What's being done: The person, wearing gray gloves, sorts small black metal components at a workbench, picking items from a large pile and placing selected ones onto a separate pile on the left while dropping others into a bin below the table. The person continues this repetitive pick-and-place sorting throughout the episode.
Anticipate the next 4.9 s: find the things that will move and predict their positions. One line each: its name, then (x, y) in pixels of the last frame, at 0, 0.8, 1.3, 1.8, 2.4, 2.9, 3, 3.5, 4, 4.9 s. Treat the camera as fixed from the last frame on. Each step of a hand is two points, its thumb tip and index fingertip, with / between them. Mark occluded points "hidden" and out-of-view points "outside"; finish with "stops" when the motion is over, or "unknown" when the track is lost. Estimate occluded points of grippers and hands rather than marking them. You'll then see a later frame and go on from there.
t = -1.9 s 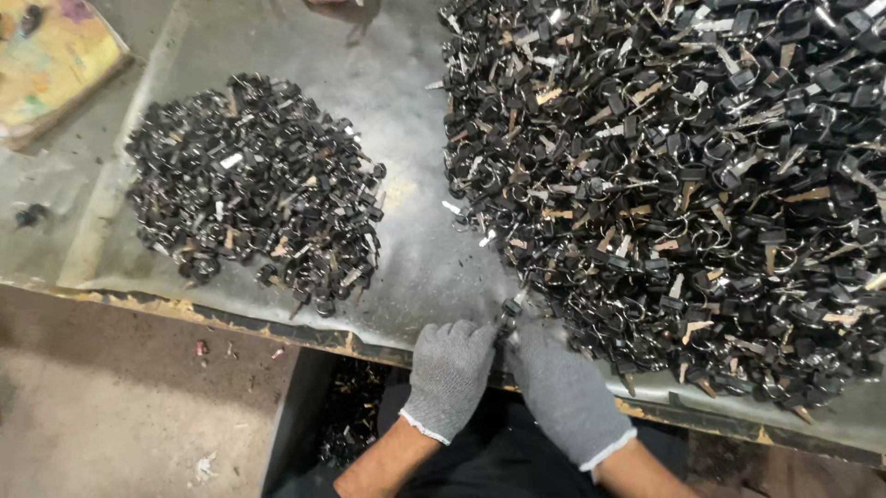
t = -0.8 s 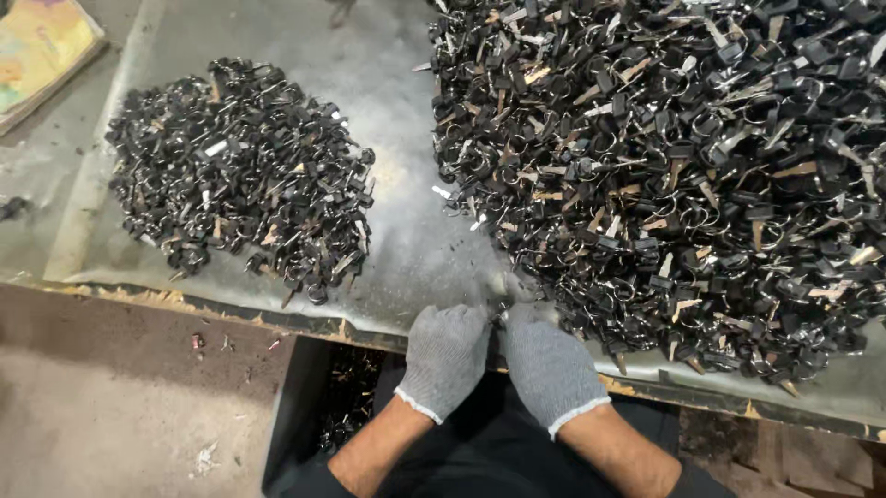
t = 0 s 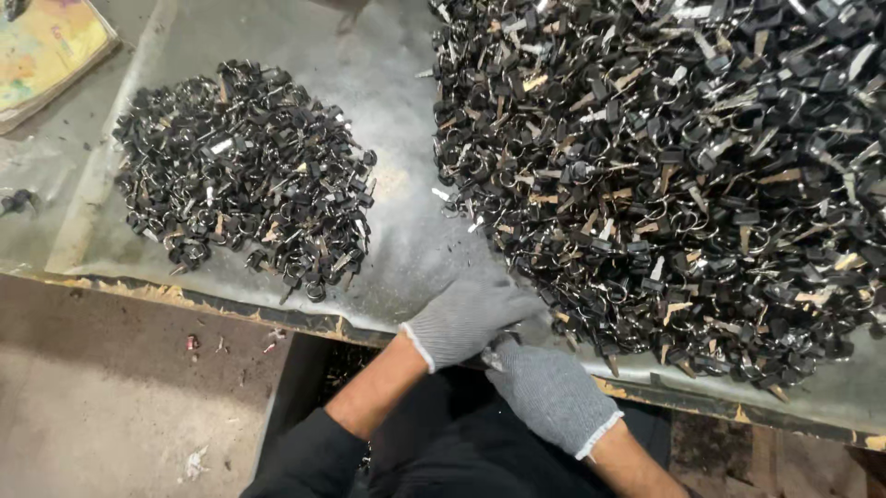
black-headed keys on a ring: hidden (501, 309) (499, 299) (494, 315) (493, 306) (376, 226) stops
black-headed keys on a ring: hidden hidden hidden hidden hidden hidden (524, 311) (507, 301) (499, 297) (503, 308)
left hand: (516, 317)/(537, 302) (480, 327)/(479, 320) (474, 327)/(491, 309) (478, 328)/(473, 325) (472, 314)/(461, 319) (536, 312)/(534, 299) (508, 325)/(508, 298) (481, 321)/(483, 314) (480, 319)/(481, 303) (486, 332)/(476, 332)
right hand: (493, 375)/(504, 355) (503, 348)/(504, 334) (508, 337)/(521, 327) (517, 353)/(535, 323) (514, 341)/(524, 312) (534, 355)/(549, 344) (535, 344)/(552, 334) (515, 332)/(521, 323) (510, 330)/(521, 302) (525, 338)/(532, 324)

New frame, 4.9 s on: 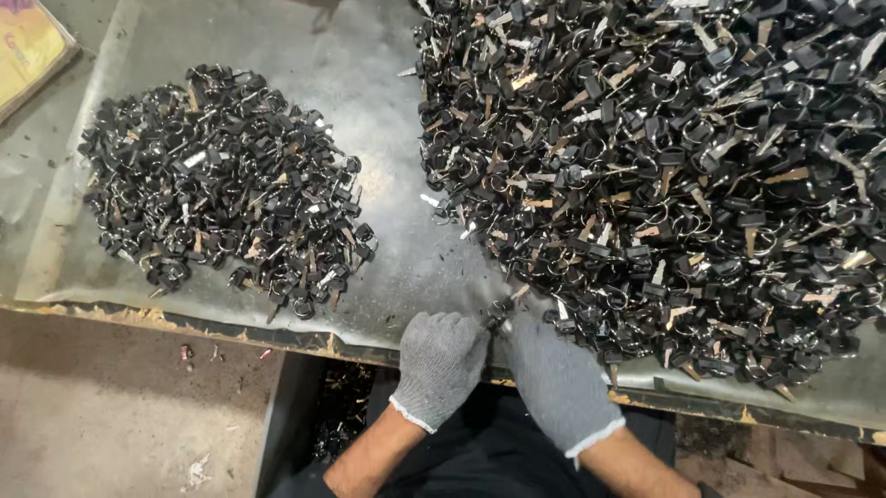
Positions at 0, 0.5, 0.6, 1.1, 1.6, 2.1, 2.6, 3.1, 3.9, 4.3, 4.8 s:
left hand: (483, 336)/(473, 337) (482, 342)/(471, 344) (480, 352)/(475, 344) (489, 346)/(479, 349) (495, 311)/(502, 296) (479, 329)/(476, 321) (474, 328)/(473, 327) (477, 336)/(476, 328) (476, 336)/(476, 324) (471, 335)/(483, 306) (476, 336)/(472, 330)
right hand: (523, 340)/(529, 325) (502, 360)/(497, 346) (521, 352)/(514, 319) (511, 349)/(523, 333) (503, 370)/(518, 356) (499, 349)/(511, 306) (516, 333)/(524, 328) (510, 349)/(517, 316) (503, 338)/(513, 303) (507, 348)/(515, 340) (518, 353)/(528, 333)

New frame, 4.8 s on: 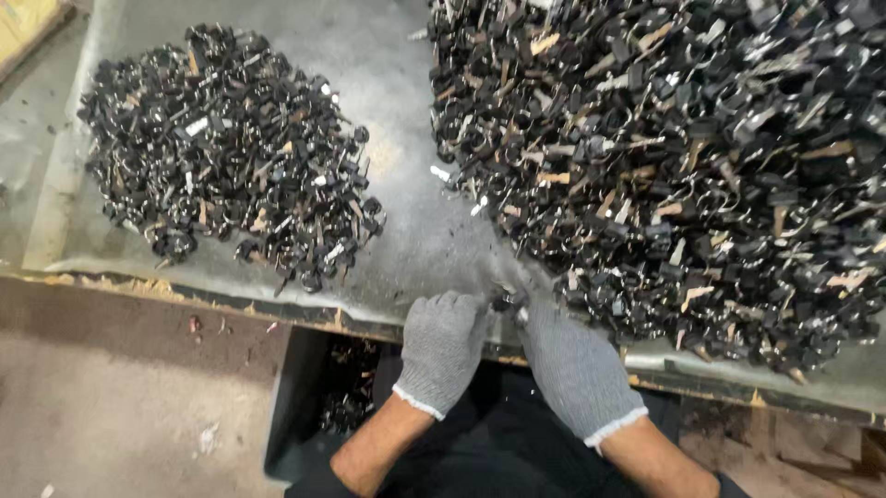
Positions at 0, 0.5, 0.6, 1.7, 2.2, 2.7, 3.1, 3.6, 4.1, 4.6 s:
black-headed keys on a ring: (504, 299) (509, 297) (509, 300) (362, 236) stops
black-headed keys on a ring: hidden hidden hidden (481, 253) (493, 280) (499, 282) (500, 284) (505, 289) (499, 286) (503, 299)
left hand: (484, 314)/(480, 308) (489, 326)/(484, 325) (487, 326)/(480, 328) (460, 252)/(457, 225) (488, 306)/(482, 271) (482, 308)/(480, 299) (484, 308)/(481, 304) (481, 314)/(485, 302) (480, 311)/(483, 287) (485, 321)/(480, 314)
right hand: (525, 332)/(536, 312) (531, 326)/(545, 312) (528, 327)/(537, 314) (509, 331)/(520, 272) (529, 332)/(543, 276) (500, 332)/(512, 282) (504, 323)/(513, 257) (516, 320)/(528, 303) (498, 315)/(506, 300) (527, 330)/(530, 320)

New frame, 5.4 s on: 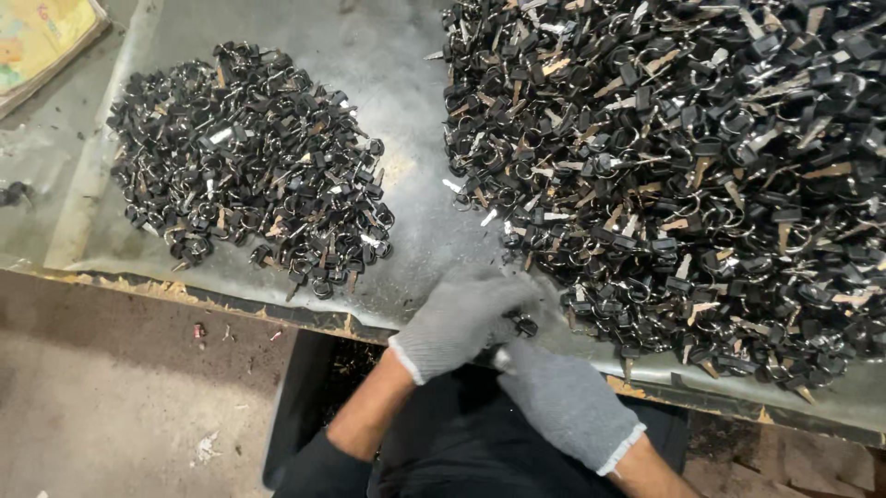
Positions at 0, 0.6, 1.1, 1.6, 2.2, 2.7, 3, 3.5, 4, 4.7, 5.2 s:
black-headed keys on a ring: (522, 324) (510, 307) (505, 300) (509, 295) (507, 301) (505, 303) (504, 299) (506, 300) (510, 313) stops
left hand: (513, 310)/(535, 301) (498, 318)/(495, 300) (489, 317)/(490, 311) (493, 314)/(490, 313) (495, 323)/(494, 307) (492, 324)/(490, 315) (486, 323)/(487, 281) (489, 327)/(489, 314) (492, 334)/(486, 334) (497, 326)/(488, 328) (497, 337)/(488, 335)
right hand: (504, 383)/(518, 358) (532, 339)/(560, 313) (518, 324)/(528, 292) (531, 324)/(537, 318) (525, 328)/(541, 276) (514, 335)/(519, 274) (518, 337)/(534, 306) (514, 332)/(526, 287) (508, 357)/(522, 343) (530, 349)/(545, 286) (513, 355)/(523, 290)

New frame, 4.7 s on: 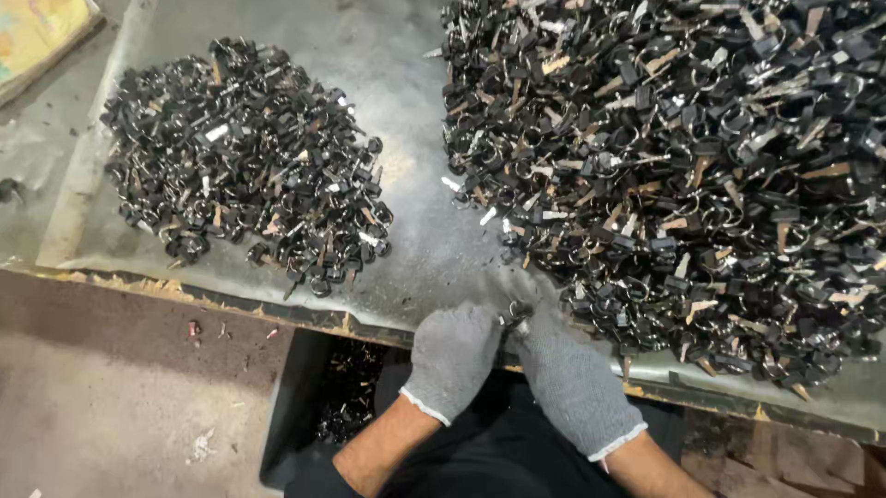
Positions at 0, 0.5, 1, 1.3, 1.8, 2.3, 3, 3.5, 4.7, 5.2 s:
black-headed keys on a ring: (515, 314) (508, 314) (400, 224) (402, 198) stops
black-headed keys on a ring: hidden hidden hidden (509, 261) (513, 298) (507, 298) (509, 300) (511, 303) (497, 304) (501, 316)
left hand: (495, 325)/(486, 326) (495, 335)/(486, 333) (470, 276)/(471, 263) (511, 293)/(501, 254) (502, 319)/(493, 292) (485, 315)/(483, 309) (495, 317)/(487, 315) (499, 321)/(498, 303) (484, 323)/(490, 296) (486, 335)/(479, 328)
right hand: (528, 348)/(543, 285) (511, 353)/(521, 288) (521, 335)/(530, 274) (524, 341)/(542, 280) (524, 342)/(535, 317) (515, 329)/(524, 327) (530, 328)/(541, 323) (523, 342)/(536, 345) (514, 319)/(524, 302) (509, 339)/(522, 321)

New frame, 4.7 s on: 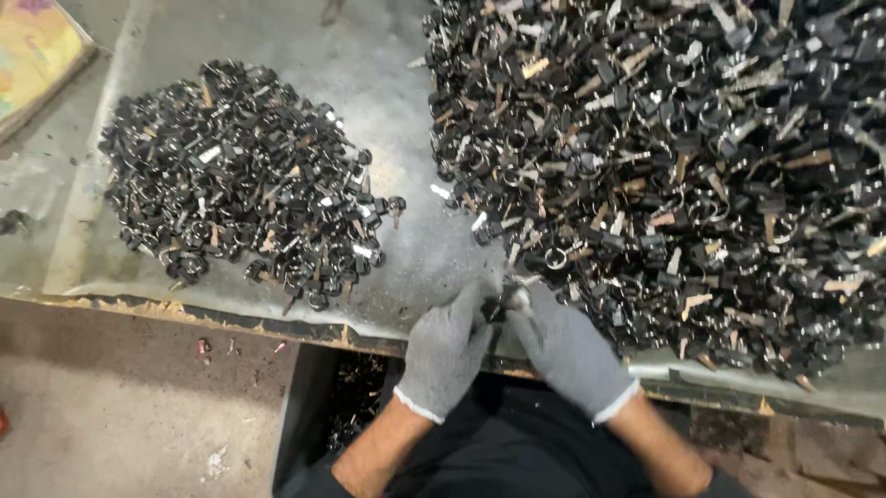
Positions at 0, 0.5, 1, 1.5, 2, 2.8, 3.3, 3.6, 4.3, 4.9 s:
black-headed keys on a ring: hidden hidden hidden hidden (512, 296) (494, 301) (492, 288) (502, 313) hidden hidden
left hand: (484, 327)/(488, 300) (486, 339)/(479, 332) (489, 330)/(484, 325) (497, 332)/(486, 331) (497, 305)/(495, 280) (488, 322)/(487, 312) (488, 328)/(495, 302) (486, 327)/(477, 323) (526, 301)/(527, 276) (504, 300)/(511, 267)
right hand: (514, 322)/(524, 304) (509, 342)/(521, 323) (516, 336)/(525, 303) (525, 330)/(526, 314) (525, 356)/(520, 351) (511, 324)/(519, 287) (507, 344)/(513, 304) (538, 346)/(543, 328) (511, 359)/(518, 339) (520, 356)/(536, 333)

